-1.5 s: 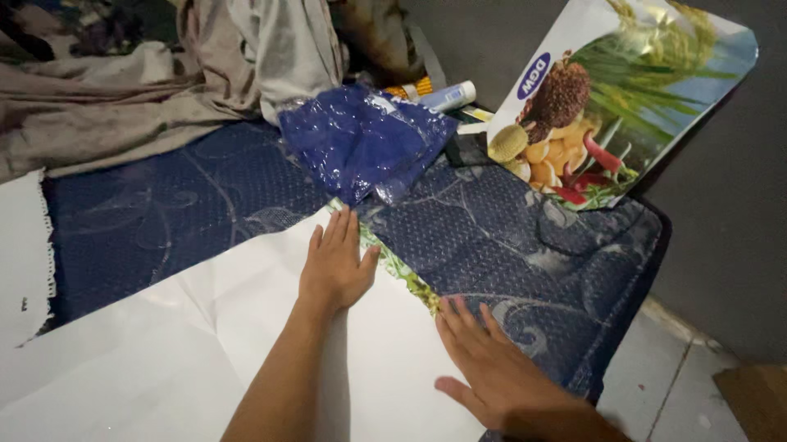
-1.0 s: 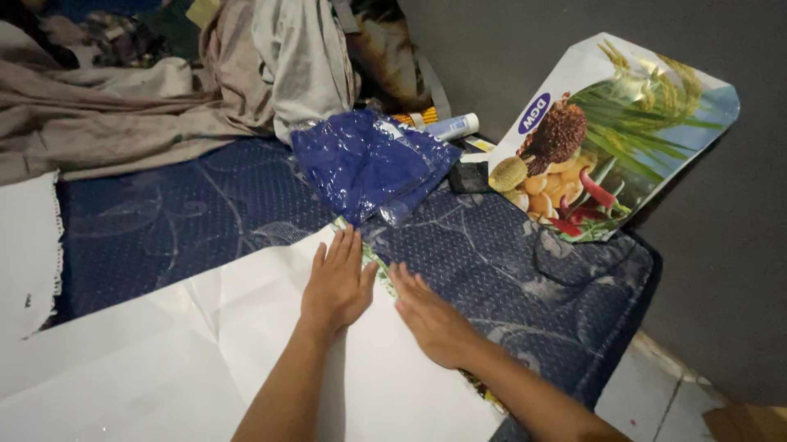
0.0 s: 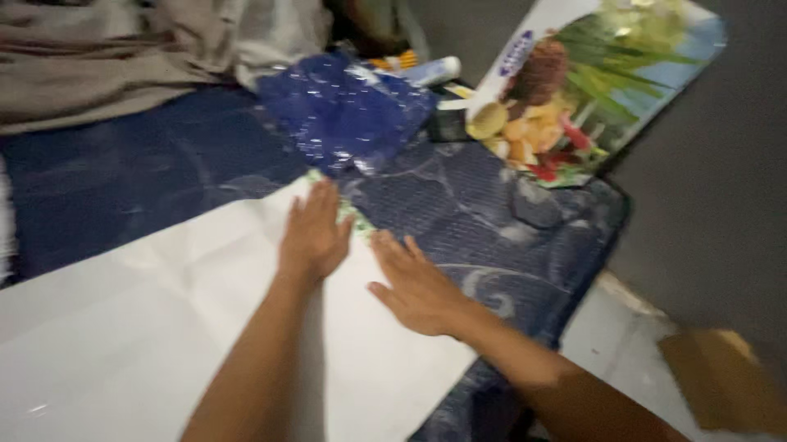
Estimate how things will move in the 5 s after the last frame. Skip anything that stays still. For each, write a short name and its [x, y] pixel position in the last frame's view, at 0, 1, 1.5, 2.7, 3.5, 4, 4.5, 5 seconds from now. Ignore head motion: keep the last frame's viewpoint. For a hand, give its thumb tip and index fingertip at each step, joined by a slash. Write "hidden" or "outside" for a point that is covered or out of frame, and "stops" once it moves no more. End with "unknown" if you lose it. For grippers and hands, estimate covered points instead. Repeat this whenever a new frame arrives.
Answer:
calendar sheet with vegetable print and white back: [197, 338] [224, 312] [220, 302] [276, 358] [212, 371] [194, 377] [204, 381] [192, 377]
left hand: [350, 214]/[330, 181] [352, 214]/[332, 179] [352, 212]/[331, 181] [263, 292]/[254, 266] outside outside outside outside
right hand: [368, 285]/[374, 238] [359, 249]/[361, 213] [422, 264]/[401, 238] [385, 257]/[395, 246] outside/[7, 383] outside outside outside

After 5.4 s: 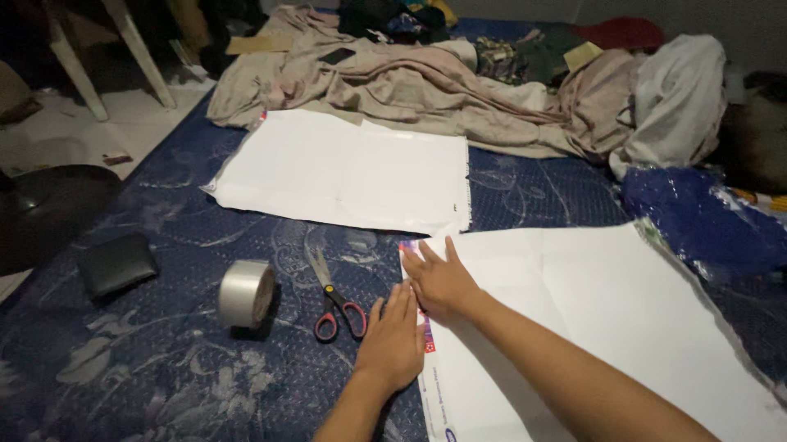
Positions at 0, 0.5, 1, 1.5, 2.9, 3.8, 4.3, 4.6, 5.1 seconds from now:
calendar sheet with vegetable print and white back: [578, 331] [568, 335] [575, 335] [576, 348] [563, 352] [547, 348] [569, 339] [568, 339] [497, 325]
left hand: [422, 328]/[409, 291] [420, 325]/[406, 288] [420, 320]/[407, 287] [411, 309]/[408, 282] [408, 316]/[410, 289] [500, 299]/[504, 283] [557, 300]/[547, 276] [539, 273]/[539, 272] [446, 267]/[448, 275]
right hand: [413, 285]/[407, 259] [412, 287]/[401, 263] [416, 287]/[403, 265] [427, 390]/[417, 362] [720, 326]/[710, 317] [689, 331]/[688, 314] [728, 301]/[709, 295] [659, 255]/[629, 239] [484, 320]/[473, 288]

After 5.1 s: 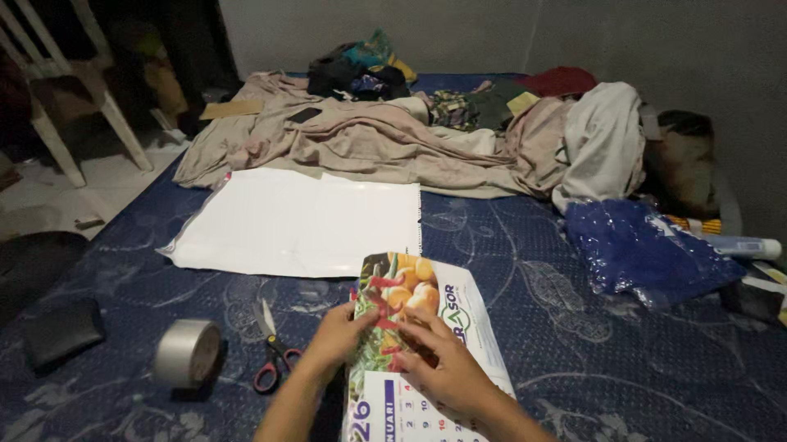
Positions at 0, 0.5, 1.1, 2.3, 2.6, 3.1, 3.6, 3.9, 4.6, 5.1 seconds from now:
calendar sheet with vegetable print and white back: [424, 362] [417, 369] [413, 376] [428, 385] [427, 385] [436, 392] [438, 391] [435, 394] [435, 399] [437, 404]
left hand: [378, 307]/[385, 315] [366, 314]/[359, 305] [355, 325]/[338, 314] [395, 316]/[363, 287] [395, 315]/[363, 286] [395, 318]/[363, 287] [391, 313]/[360, 287] [356, 410]/[335, 419] outside outside/[336, 438]
right hand: [401, 358]/[396, 327] [438, 364]/[437, 341] [435, 382]/[430, 353] [440, 321]/[465, 292] [457, 388]/[486, 347] [429, 344]/[439, 301] outside/[353, 405] [364, 439]/[357, 393] [362, 417]/[362, 375] [354, 437]/[352, 394]

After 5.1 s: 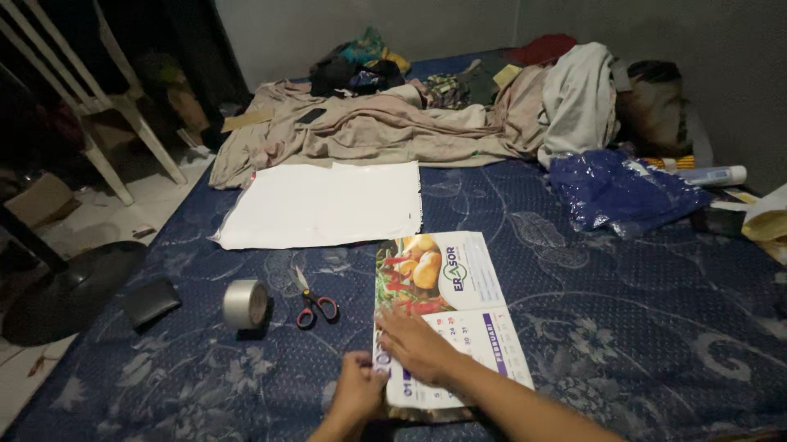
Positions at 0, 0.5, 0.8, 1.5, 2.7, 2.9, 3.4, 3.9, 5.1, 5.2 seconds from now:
left hand: [388, 373]/[370, 358] [392, 320]/[383, 290] [404, 285]/[394, 264] [417, 275]/[395, 258] [429, 266]/[394, 251] [429, 265]/[394, 250] [430, 272]/[396, 257] [411, 298]/[393, 274] [255, 277]/[256, 262] [253, 277]/[259, 269]
right hand: [382, 343]/[377, 317] [386, 385]/[380, 356] [375, 385]/[378, 345] [437, 364]/[448, 326] [466, 287]/[486, 258] [447, 237]/[468, 218] [495, 369]/[506, 328] [407, 387]/[404, 342] [325, 360]/[321, 355] [318, 357]/[315, 353]

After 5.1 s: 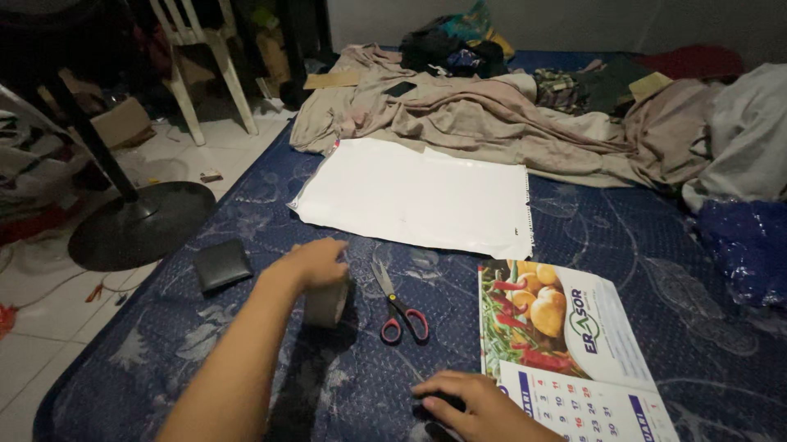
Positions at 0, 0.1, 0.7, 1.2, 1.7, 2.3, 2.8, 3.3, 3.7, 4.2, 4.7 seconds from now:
red and black scissors: [393, 300] [393, 300] [393, 300] [393, 300] [393, 300] [393, 300] [401, 306] [434, 280] [455, 327] [403, 320] [397, 316]
roll of clear tape: [326, 302] [326, 302] [325, 305] [392, 310] [409, 351] [373, 359] [380, 380] [373, 391] [370, 400] [377, 403] [352, 423]
left hand: [343, 268]/[344, 249] [340, 267]/[345, 257] [340, 279]/[337, 274] [400, 275]/[395, 267] [414, 306]/[412, 300] [380, 321]/[381, 311] [383, 323]/[385, 312] [375, 323]/[377, 313] [372, 324]/[369, 311] [371, 318]/[371, 311] [376, 272]/[372, 264]
right hand: [426, 407]/[416, 394] [420, 401]/[411, 389] [423, 410]/[411, 398] [384, 350]/[419, 255] [399, 371]/[409, 310] [370, 347]/[372, 312] [399, 327]/[417, 303] [457, 308]/[442, 268] [497, 350]/[453, 312] [446, 339]/[406, 307] [433, 327]/[401, 303]

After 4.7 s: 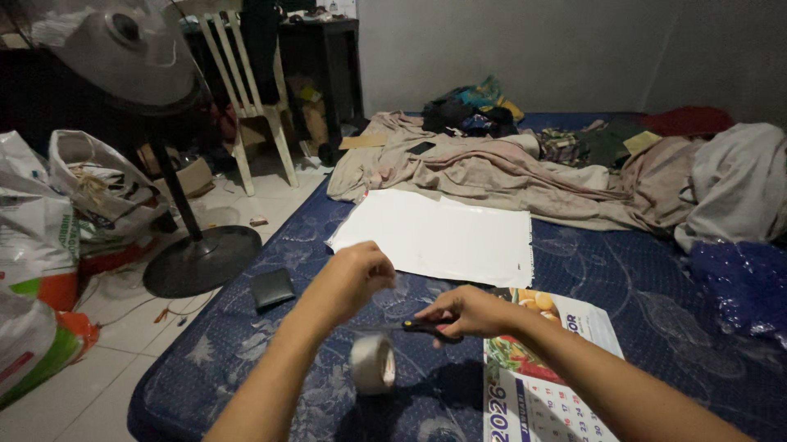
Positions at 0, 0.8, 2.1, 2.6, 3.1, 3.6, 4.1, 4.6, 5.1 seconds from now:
calendar sheet with vegetable print and white back: [556, 387] [556, 387] [560, 344] [559, 347] [563, 343] [563, 352] [567, 336] [572, 326] [575, 340]
red and black scissors: [409, 325] [699, 389] [730, 407] stops
piece of clear tape: [386, 295] [454, 291] [487, 309] [490, 307] [494, 305] [494, 309] [507, 295] [503, 279] [501, 287]
left hand: [392, 284]/[389, 278] [461, 284]/[454, 279] [487, 297]/[483, 300] [489, 298]/[483, 300] [502, 306]/[481, 299] [503, 315]/[479, 306] [511, 294]/[509, 293] [503, 274]/[496, 273] [494, 281]/[495, 287]
right hand: [439, 338]/[414, 318] [736, 418]/[735, 405] [509, 295]/[508, 289] [513, 297]/[506, 297] [511, 293]/[511, 291] [512, 298]/[513, 291] [520, 278]/[515, 278] [520, 265]/[517, 264] [516, 299]/[515, 277]

